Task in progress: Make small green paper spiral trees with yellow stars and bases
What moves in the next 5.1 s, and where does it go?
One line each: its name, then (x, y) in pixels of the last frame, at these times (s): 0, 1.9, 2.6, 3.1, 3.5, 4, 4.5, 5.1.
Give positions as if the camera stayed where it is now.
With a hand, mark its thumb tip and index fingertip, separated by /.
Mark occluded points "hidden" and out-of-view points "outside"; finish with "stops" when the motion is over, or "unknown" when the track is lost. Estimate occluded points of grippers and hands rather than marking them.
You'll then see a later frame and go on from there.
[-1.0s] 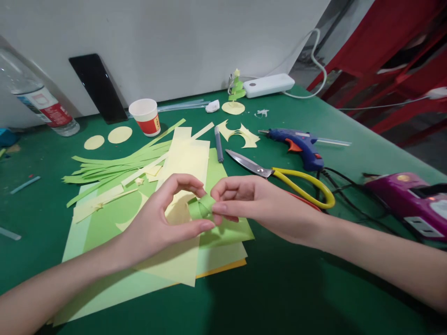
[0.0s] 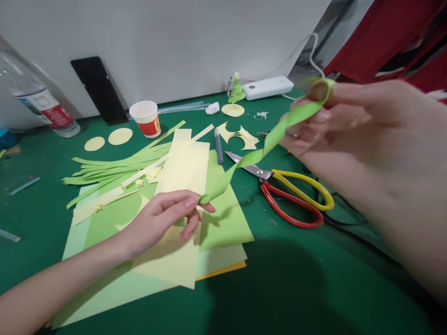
curled green paper strip: (269, 142) (218, 220) (212, 213) (220, 198) (245, 174) (273, 146) (343, 108) (280, 159)
left hand: (198, 200)/(199, 230) (192, 198)/(191, 206) (202, 220)/(208, 223) (209, 223)/(219, 232) (208, 226)/(221, 236) (211, 228)/(224, 242) (226, 271)/(190, 273) (221, 183)/(227, 180)
right hand: (314, 95)/(348, 117) (256, 268)/(285, 285) (227, 208)/(225, 224) (241, 171)/(236, 182) (293, 118)/(289, 135) (347, 75)/(363, 81) (359, 66)/(372, 76) (279, 135)/(262, 140)

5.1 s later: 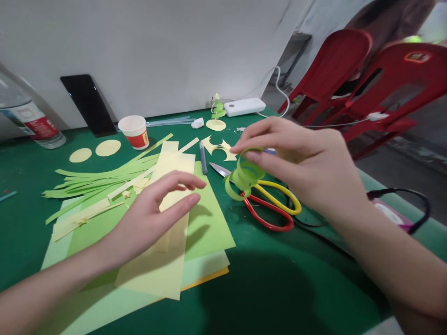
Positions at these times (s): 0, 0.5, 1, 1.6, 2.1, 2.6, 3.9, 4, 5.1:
curled green paper strip: (244, 175) (219, 198) (226, 227) (237, 187) (252, 226) (227, 145) (234, 185) (231, 188) (307, 157)
left hand: (201, 195)/(207, 192) (226, 195)/(237, 203) (233, 202)/(244, 219) (240, 218)/(255, 231) outside/(286, 333) outside (228, 220)/(239, 203) (229, 220)/(235, 223) (206, 209)/(219, 201)
right hand: (243, 155)/(230, 159) (224, 172)/(229, 194) (247, 149)/(245, 166) (241, 148)/(240, 144) (242, 135)/(243, 130) (274, 101)/(281, 98) (255, 165)/(237, 167) (251, 169)/(237, 170) (305, 119)/(328, 103)

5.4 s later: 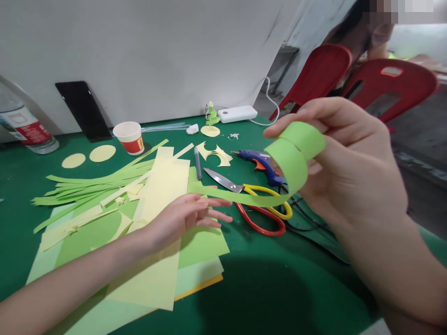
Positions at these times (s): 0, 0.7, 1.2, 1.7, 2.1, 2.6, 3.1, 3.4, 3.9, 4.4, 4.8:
curled green paper strip: (292, 166) (242, 182) (222, 174) (220, 180) (214, 185) (224, 192) (252, 167) (249, 177) (246, 185) (257, 178) (250, 188)
left hand: (215, 201)/(227, 204) (218, 210)/(227, 173) (208, 191)/(213, 182) (202, 202)/(234, 171) (197, 203)/(232, 207) (209, 233)/(217, 265) (168, 183)/(177, 147) (185, 173)/(196, 160) (208, 202)/(217, 180) (216, 241)/(217, 240) (217, 219)/(218, 218)
right hand: (283, 132)/(298, 124) (240, 156)/(235, 157) (245, 157)/(235, 160) (228, 162)/(226, 162) (224, 173)/(224, 171) (233, 166)/(231, 163) (269, 148)/(264, 146) (263, 151)/(260, 151) (252, 158)/(253, 154) (257, 148)/(256, 145) (249, 159)/(249, 155)

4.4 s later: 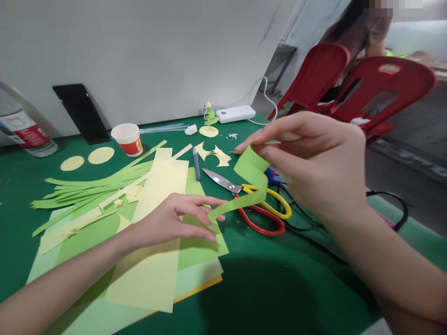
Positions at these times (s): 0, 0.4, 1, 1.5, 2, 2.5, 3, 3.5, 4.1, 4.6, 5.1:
curled green paper strip: (254, 179) (247, 189) (199, 198) (203, 212) (204, 242) (200, 226) (221, 246) (217, 259) (212, 253) (210, 256) (205, 258)
left hand: (215, 242)/(215, 241) (215, 220)/(216, 219) (191, 199)/(206, 191) (195, 206)/(208, 202) (197, 218)/(223, 212) (204, 202)/(210, 194) (204, 221)/(221, 211) (209, 240)/(226, 227) (203, 208)/(216, 205) (207, 217)/(216, 210) (215, 226)/(223, 213)
right hand: (253, 149)/(252, 146) (245, 160)/(245, 156) (209, 186)/(206, 183) (197, 212)/(193, 204) (200, 215)/(190, 208) (201, 203)/(195, 187) (214, 222)/(191, 183) (210, 238)/(184, 191) (208, 227)/(190, 193) (197, 230)/(191, 220) (200, 235)/(201, 230)

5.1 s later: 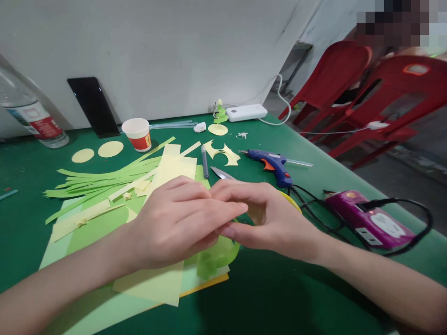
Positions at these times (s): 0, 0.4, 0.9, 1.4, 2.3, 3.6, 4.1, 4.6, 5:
curled green paper strip: (220, 253) (221, 250) (230, 271) (228, 265) (230, 245) (252, 277) (221, 243) (219, 247) (218, 255)
left hand: (231, 223)/(239, 210) (228, 223)/(242, 203) (226, 216)/(243, 204) (221, 215)/(240, 209) unknown
right hand: (214, 231)/(215, 226) (208, 245)/(207, 227) (212, 234)/(210, 227) (218, 241)/(211, 233) (238, 201)/(235, 217) (233, 215)/(230, 223) (220, 227)/(219, 220) (224, 220)/(228, 226) (215, 233)/(218, 226)

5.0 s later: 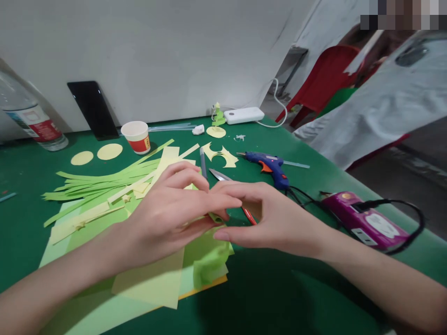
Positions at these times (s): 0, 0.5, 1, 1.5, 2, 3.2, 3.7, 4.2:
curled green paper strip: (215, 256) (228, 263) (212, 259) (221, 259) (211, 255) (221, 253) (220, 245) (223, 263)
left hand: (215, 214)/(237, 209) (217, 218)/(241, 214) (215, 219)/(237, 209) (224, 225)/(242, 217) (217, 221)/(245, 211) (223, 221)/(242, 212) (219, 222)/(240, 211) (220, 227)/(246, 212)
right hand: (213, 235)/(216, 227) (218, 226)/(214, 227) (214, 241)/(214, 227) (208, 239)/(211, 235) (217, 244)/(222, 233) (207, 236)/(213, 231) (211, 239)/(214, 230) (213, 234)/(215, 229)

